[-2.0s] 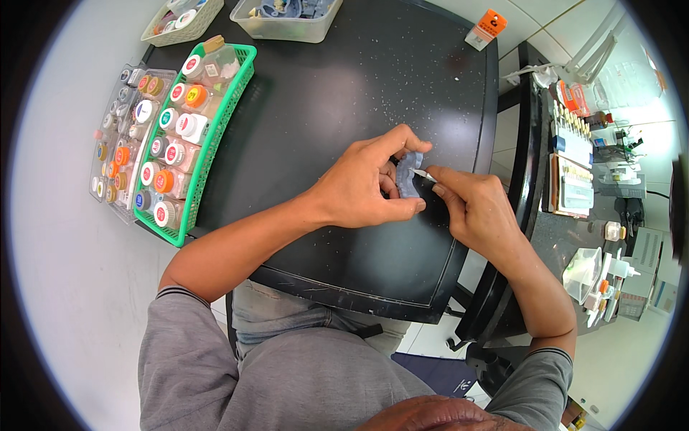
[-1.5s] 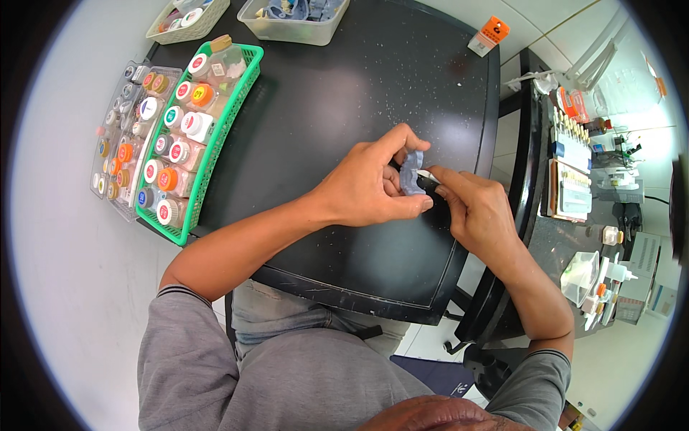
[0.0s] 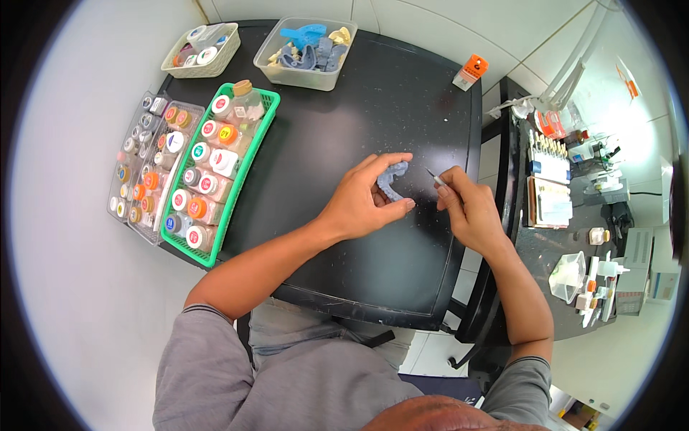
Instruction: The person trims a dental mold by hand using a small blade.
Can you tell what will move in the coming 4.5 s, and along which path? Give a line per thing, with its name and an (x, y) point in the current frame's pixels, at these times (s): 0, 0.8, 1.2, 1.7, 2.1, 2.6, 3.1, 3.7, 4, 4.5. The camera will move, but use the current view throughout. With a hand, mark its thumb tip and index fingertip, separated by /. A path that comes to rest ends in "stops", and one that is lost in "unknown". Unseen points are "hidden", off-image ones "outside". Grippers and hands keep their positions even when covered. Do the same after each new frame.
blue-gray dental mold: (390, 180) (391, 180) (393, 179) (395, 179) (410, 190) (402, 200) (410, 202) stops
silver craft knife: (447, 187) (440, 192) (441, 193) (449, 182) (471, 177) (470, 180) stops
left hand: (406, 206)/(410, 158) (406, 211)/(401, 163) (407, 212)/(404, 164) (407, 206)/(404, 162) (402, 200)/(400, 184) (397, 196)/(393, 185) (401, 198)/(398, 188) (399, 201)/(397, 192) (404, 201)/(403, 189) (398, 205)/(401, 196)
right hand: (440, 188)/(441, 185) (431, 196)/(438, 190) (431, 197)/(438, 190) (446, 184)/(449, 177) (468, 172)/(459, 153) (460, 175)/(443, 173) (460, 176)/(450, 176) (454, 180)/(444, 179) stops

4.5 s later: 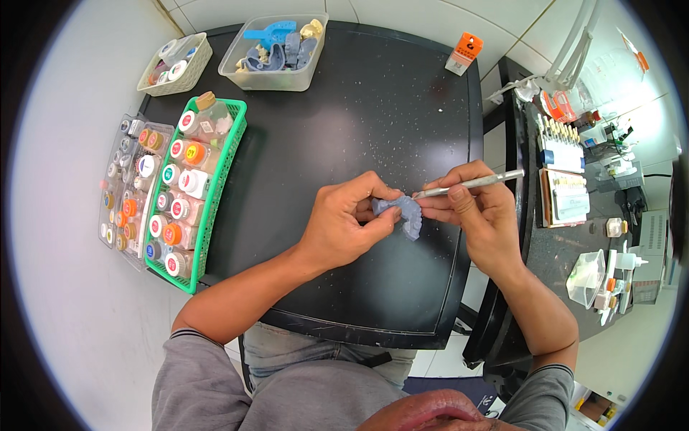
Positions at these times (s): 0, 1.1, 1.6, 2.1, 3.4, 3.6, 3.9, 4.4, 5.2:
blue-gray dental mold: (405, 211) (406, 213) (407, 213) (407, 212) (408, 213) (394, 190) (387, 177) (400, 188) (413, 202)
silver craft knife: (469, 184) (468, 192) (465, 203) (466, 203) (466, 203) (480, 180) (478, 173) (453, 190) (453, 190)
left hand: (391, 214)/(393, 203) (392, 215)/(393, 203) (392, 215)/(392, 203) (393, 216)/(393, 203) (396, 213)/(393, 201) (387, 195)/(380, 182) (383, 180)/(370, 170) (386, 185)/(376, 182) (404, 224)/(404, 186)
right hand: (453, 183)/(440, 181) (444, 192)/(433, 192) (436, 201)/(430, 200) (438, 200)/(431, 199) (440, 200)/(435, 192) (464, 175)/(454, 164) (456, 175)/(452, 145) (423, 211)/(425, 195) (420, 214)/(431, 192)

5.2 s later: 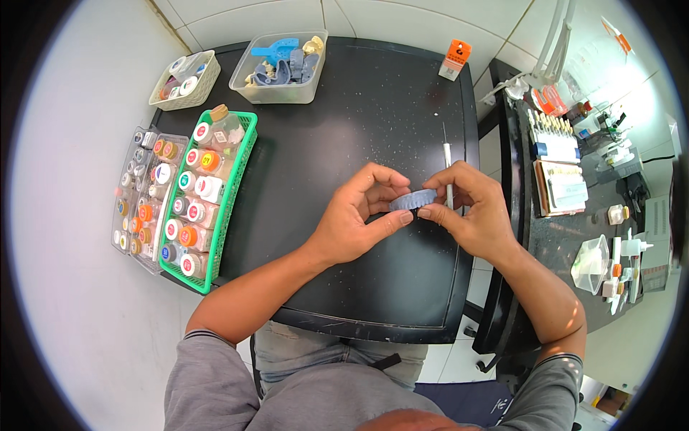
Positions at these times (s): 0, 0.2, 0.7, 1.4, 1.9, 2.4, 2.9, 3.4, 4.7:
blue-gray dental mold: (413, 199) (414, 203) (398, 195) (382, 192) (389, 194) (392, 197) stops
silver craft knife: (449, 176) (449, 176) (452, 173) (440, 203) (431, 215) stops
left hand: (407, 220)/(405, 185) (407, 225)/(410, 184) (405, 220)/(404, 173) (400, 210)/(392, 166) (403, 216)/(396, 165) (402, 216)/(400, 169) stops
right hand: (421, 210)/(430, 189) (420, 213)/(426, 188) (444, 182)/(430, 172) (429, 205)/(425, 197) (421, 219)/(421, 212) (419, 226)/(422, 224) (420, 224)/(423, 223) (421, 224)/(420, 223) (423, 222)/(425, 219)

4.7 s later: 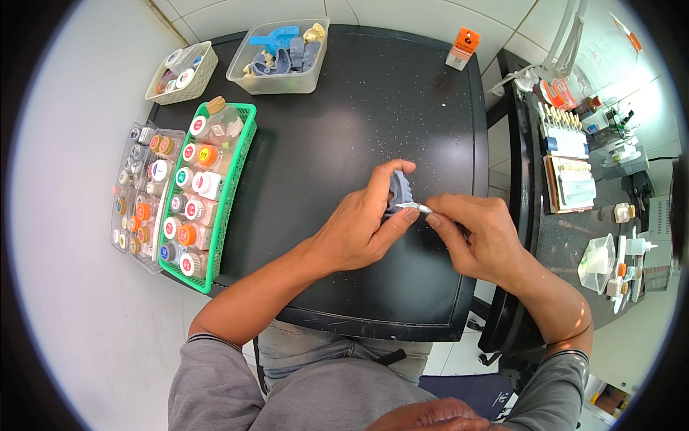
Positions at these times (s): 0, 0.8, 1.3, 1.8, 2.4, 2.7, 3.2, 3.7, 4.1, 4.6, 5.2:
silver craft knife: (441, 217) (439, 220) (441, 218) (456, 201) (443, 210) (441, 215) (441, 219) stops
left hand: (414, 212)/(406, 167) (412, 216)/(410, 170) (413, 216)/(410, 177) (414, 222)/(415, 172) (416, 217)/(409, 169) (417, 217)/(410, 167) (416, 219)/(412, 174) (417, 220)/(412, 171) (413, 221)/(415, 176) stops
right hand: (432, 218)/(434, 215) (430, 223)/(429, 220) (431, 222)/(432, 219) (439, 206)/(437, 205) (433, 210)/(445, 219) (429, 216)/(448, 227) (428, 219)/(446, 227) stops

